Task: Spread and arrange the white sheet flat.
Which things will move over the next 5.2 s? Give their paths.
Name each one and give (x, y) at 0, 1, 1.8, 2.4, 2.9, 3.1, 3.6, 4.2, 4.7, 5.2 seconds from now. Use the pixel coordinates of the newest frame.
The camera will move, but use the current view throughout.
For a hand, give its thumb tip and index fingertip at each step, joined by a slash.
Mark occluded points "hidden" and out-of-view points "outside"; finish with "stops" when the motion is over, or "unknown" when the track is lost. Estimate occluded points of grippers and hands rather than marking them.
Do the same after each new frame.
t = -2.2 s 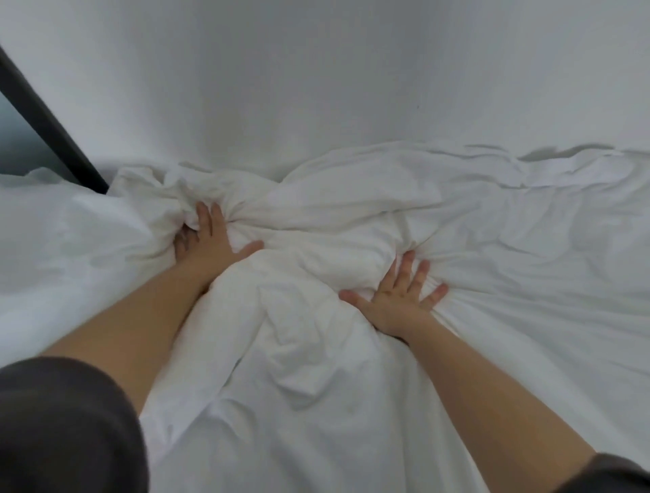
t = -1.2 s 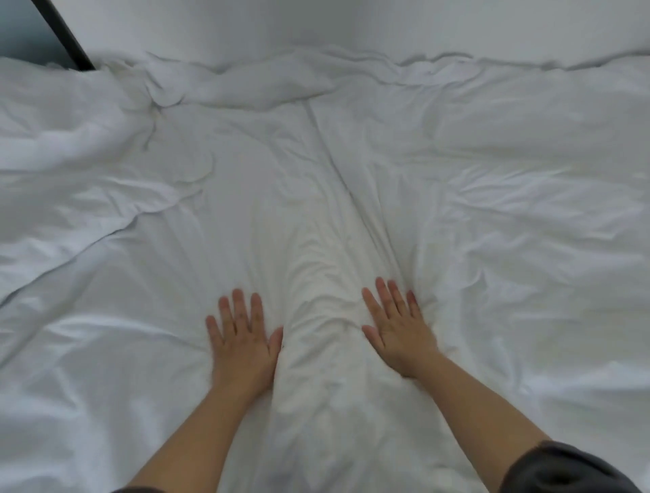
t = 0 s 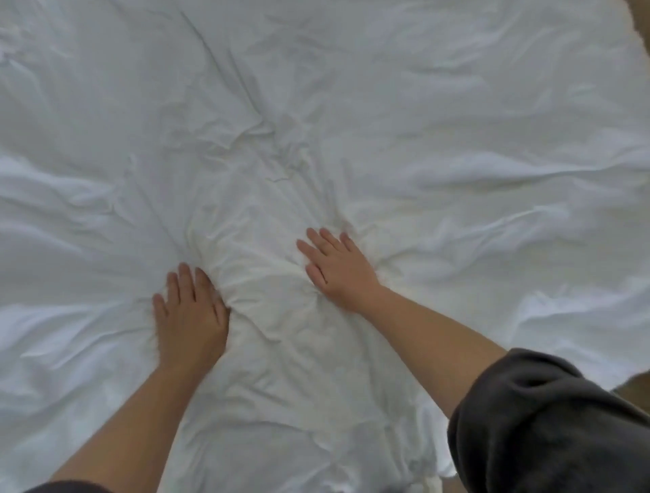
white duvet: (274, 203) outside outside outside outside outside (555, 25) (544, 82) (536, 47) (324, 139)
left hand: (218, 299)/(198, 281) outside outside outside outside outside outside/(639, 9) (563, 139)/(547, 148) (595, 124)/(555, 100) (618, 172)/(568, 142)
right hand: (309, 262)/(301, 240) outside outside outside outside outside outside outside outside outside

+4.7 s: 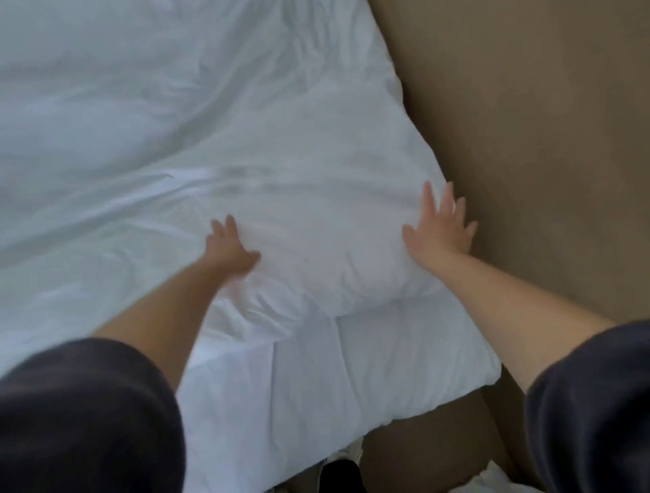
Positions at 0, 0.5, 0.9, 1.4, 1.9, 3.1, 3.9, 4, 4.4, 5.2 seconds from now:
white duvet: (203, 152) (116, 192) (116, 192) (119, 203) (157, 198) (202, 153) (143, 190) (140, 191) (153, 199) (154, 220)
left hand: (256, 252)/(226, 217) (116, 388)/(93, 339) outside (15, 360)/(2, 322) (76, 264)/(42, 227) (129, 140)/(112, 115) outside outside outside outside
right hand: (408, 225)/(427, 187) (242, 322)/(242, 276) (140, 363)/(149, 311) (158, 287)/(154, 251) (224, 200)/(211, 165) (270, 105)/(283, 80) (38, 209)/(55, 154) (42, 215)/(62, 151) (30, 217)/(61, 142) (34, 207)/(67, 137)

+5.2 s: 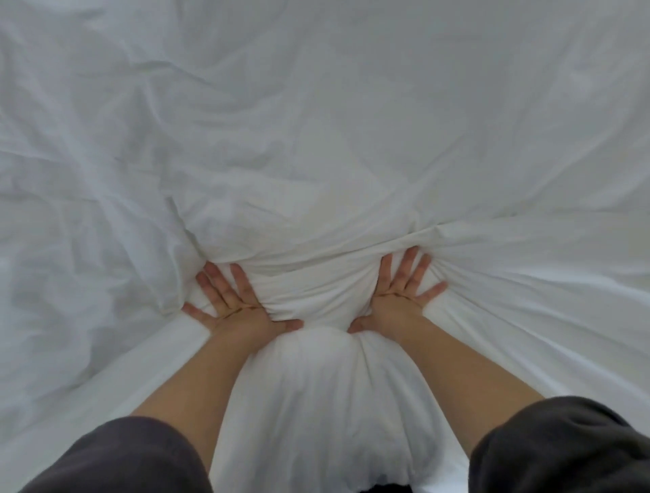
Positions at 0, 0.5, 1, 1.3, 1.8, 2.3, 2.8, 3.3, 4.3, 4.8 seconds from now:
white duvet: (315, 244) (293, 275) (249, 311) (184, 350) (125, 306) (132, 285) (7, 338) outside outside outside
left hand: (309, 312)/(221, 263) (308, 322)/(224, 264) (233, 368)/(198, 319) (105, 433)/(61, 412) (20, 321)/outside (63, 318)/(4, 286) outside outside outside outside
right hand: (339, 323)/(401, 248) (338, 328)/(394, 250) (348, 323)/(388, 281) (257, 342)/(250, 301) (196, 295)/(200, 247) (191, 295)/(207, 249) (50, 373)/(35, 319) outside outside outside

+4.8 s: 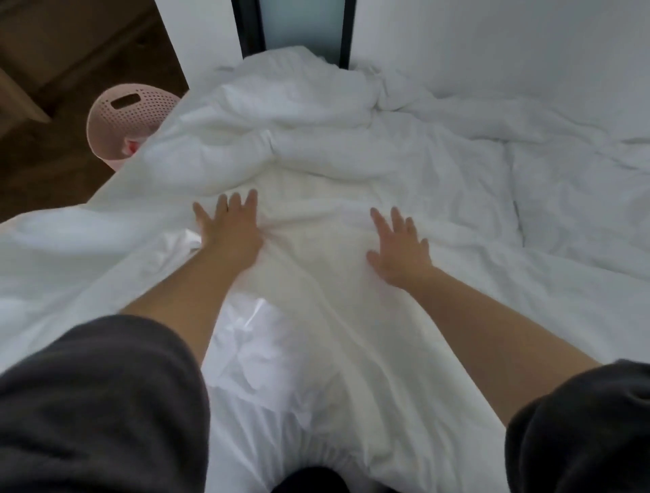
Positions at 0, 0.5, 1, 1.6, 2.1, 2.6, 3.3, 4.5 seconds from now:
white duvet: (376, 244) (350, 239) (354, 245) (358, 244) (361, 277) (357, 322) (447, 336) (411, 367)
left hand: (256, 231)/(246, 189) (114, 369)/(76, 319) (119, 158)/(93, 80) (103, 289)/(51, 272) (128, 301)/(135, 295) (136, 440)/(133, 377) (268, 404)/(278, 398) (304, 398)/(312, 366)
right hand: (372, 247)/(377, 208) (298, 269)/(304, 241) (285, 258)/(289, 225) (283, 289)/(287, 256) (300, 359)/(312, 323) (378, 492)/(370, 409) (572, 491)/(562, 467) (478, 423)/(481, 398)

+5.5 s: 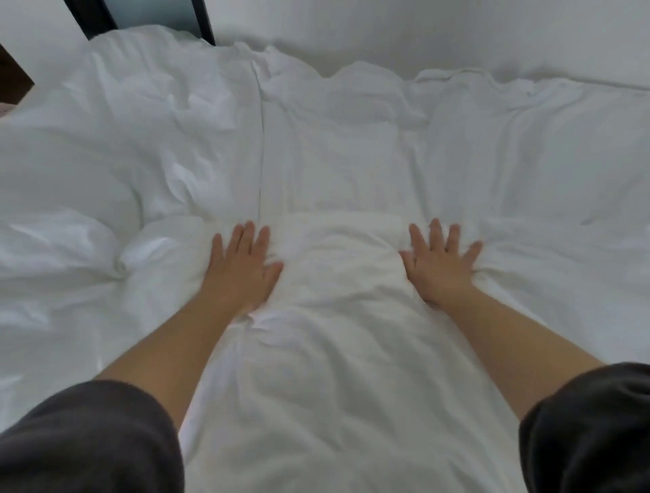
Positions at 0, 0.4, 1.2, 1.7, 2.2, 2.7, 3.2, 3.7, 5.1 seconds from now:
white duvet: (335, 244) (270, 244) (168, 264) (11, 279) (100, 287) (181, 266) (188, 207) (160, 192) (186, 220)
left hand: (277, 260)/(263, 227) (29, 225)/(30, 196) outside unknown
right hand: (405, 252)/(417, 229) (208, 252)/(220, 217) (68, 314)/(68, 257) outside outside (115, 277)/(116, 241) (117, 240)/(115, 198) (87, 210)/(80, 167) (192, 226)/(196, 191)

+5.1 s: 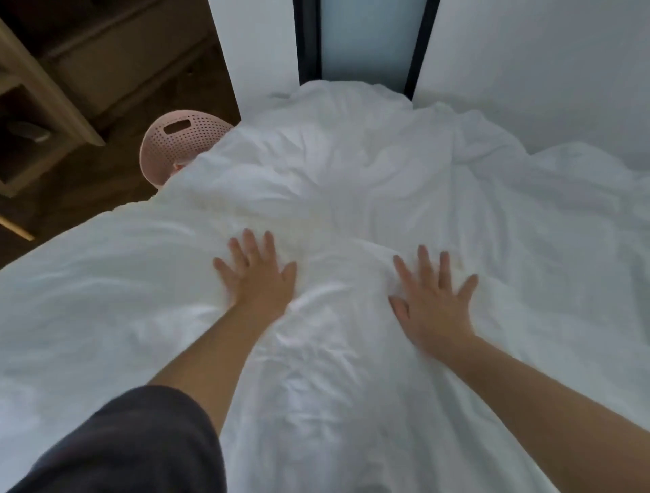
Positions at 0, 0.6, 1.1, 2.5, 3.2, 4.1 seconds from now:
white duvet: (386, 285) (448, 378) outside outside outside outside
left hand: (288, 261)/(264, 231) (361, 456)/(332, 389) outside outside outside outside
right hand: (394, 293)/(400, 257) outside/(500, 439) outside outside outside unknown

